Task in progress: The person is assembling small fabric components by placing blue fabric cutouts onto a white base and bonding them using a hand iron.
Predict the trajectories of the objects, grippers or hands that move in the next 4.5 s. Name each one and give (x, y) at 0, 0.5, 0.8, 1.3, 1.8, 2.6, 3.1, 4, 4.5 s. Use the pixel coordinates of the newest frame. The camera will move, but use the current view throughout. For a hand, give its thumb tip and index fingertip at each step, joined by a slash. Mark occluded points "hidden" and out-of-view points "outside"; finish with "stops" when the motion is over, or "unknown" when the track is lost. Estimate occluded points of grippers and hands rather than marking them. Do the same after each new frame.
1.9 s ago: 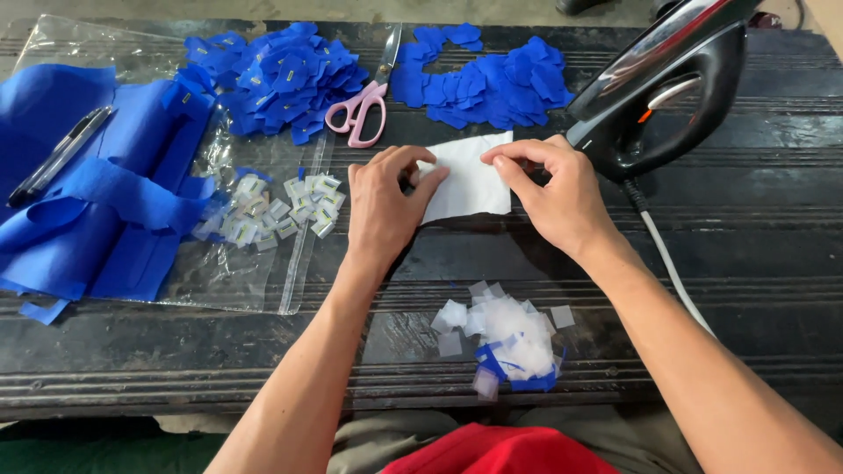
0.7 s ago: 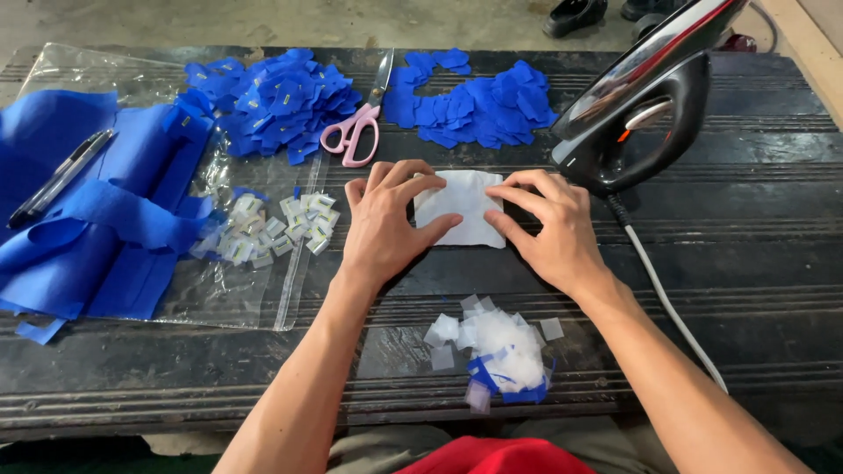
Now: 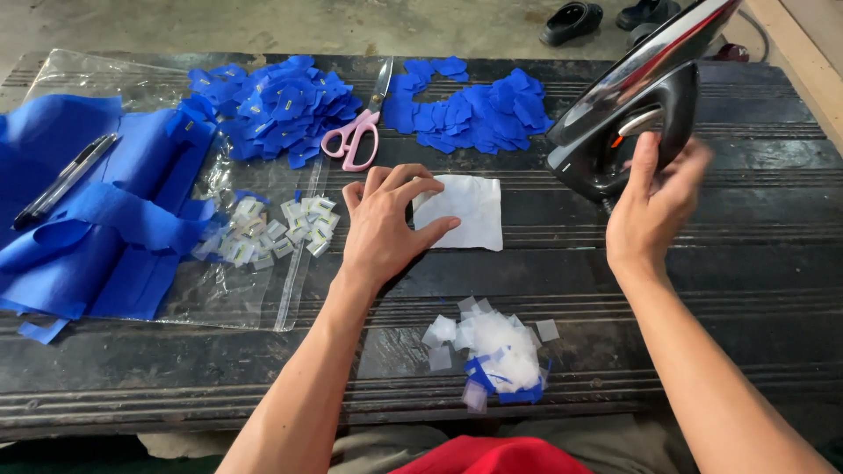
black and chrome clothes iron: (630, 108) (585, 108) (543, 147) (568, 215) (570, 220) (567, 224) (561, 219) (564, 224) (565, 217)
right hand: (651, 139)/(664, 144) (614, 99)/(617, 114) (550, 123)/(555, 143) (535, 196)/(578, 166) (538, 207)/(580, 174) (535, 209)/(576, 177) (535, 206)/(575, 177) (540, 211)/(579, 186) (544, 204)/(584, 177)

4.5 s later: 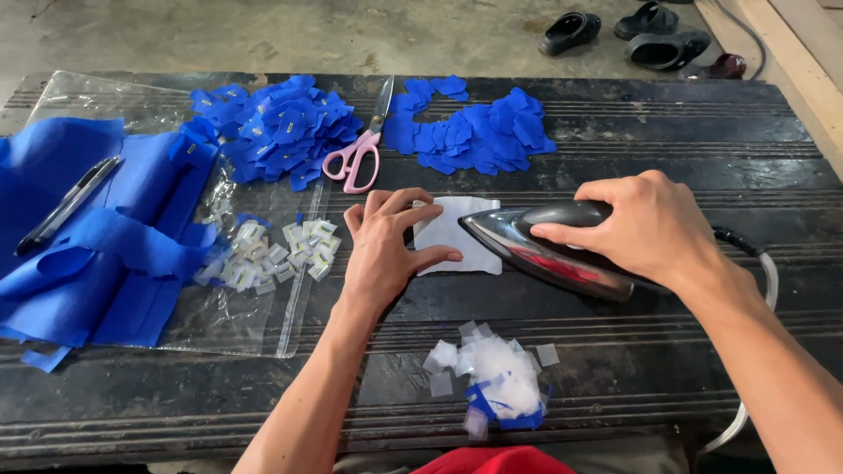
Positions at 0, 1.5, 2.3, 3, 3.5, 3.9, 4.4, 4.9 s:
black and chrome clothes iron: (564, 245) (642, 127) stops
white square cloth: (457, 236) (459, 230) (451, 221) (447, 214) (441, 203) (416, 194) (417, 193) (401, 185)
left hand: (461, 258)/(444, 215) (476, 260)/(453, 214) (456, 243)/(451, 246) (444, 221)/(443, 227) (447, 218)/(427, 219) (394, 216)/(402, 201) (401, 208)/(406, 198) (424, 205)/(411, 183)
right hand: (543, 232)/(582, 204) (678, 136)/(672, 159) (521, 235)/(517, 233) (489, 242)/(479, 240) (487, 244)/(485, 239) (486, 245)/(486, 239) (487, 245)/(484, 239) (473, 245)/(472, 239)

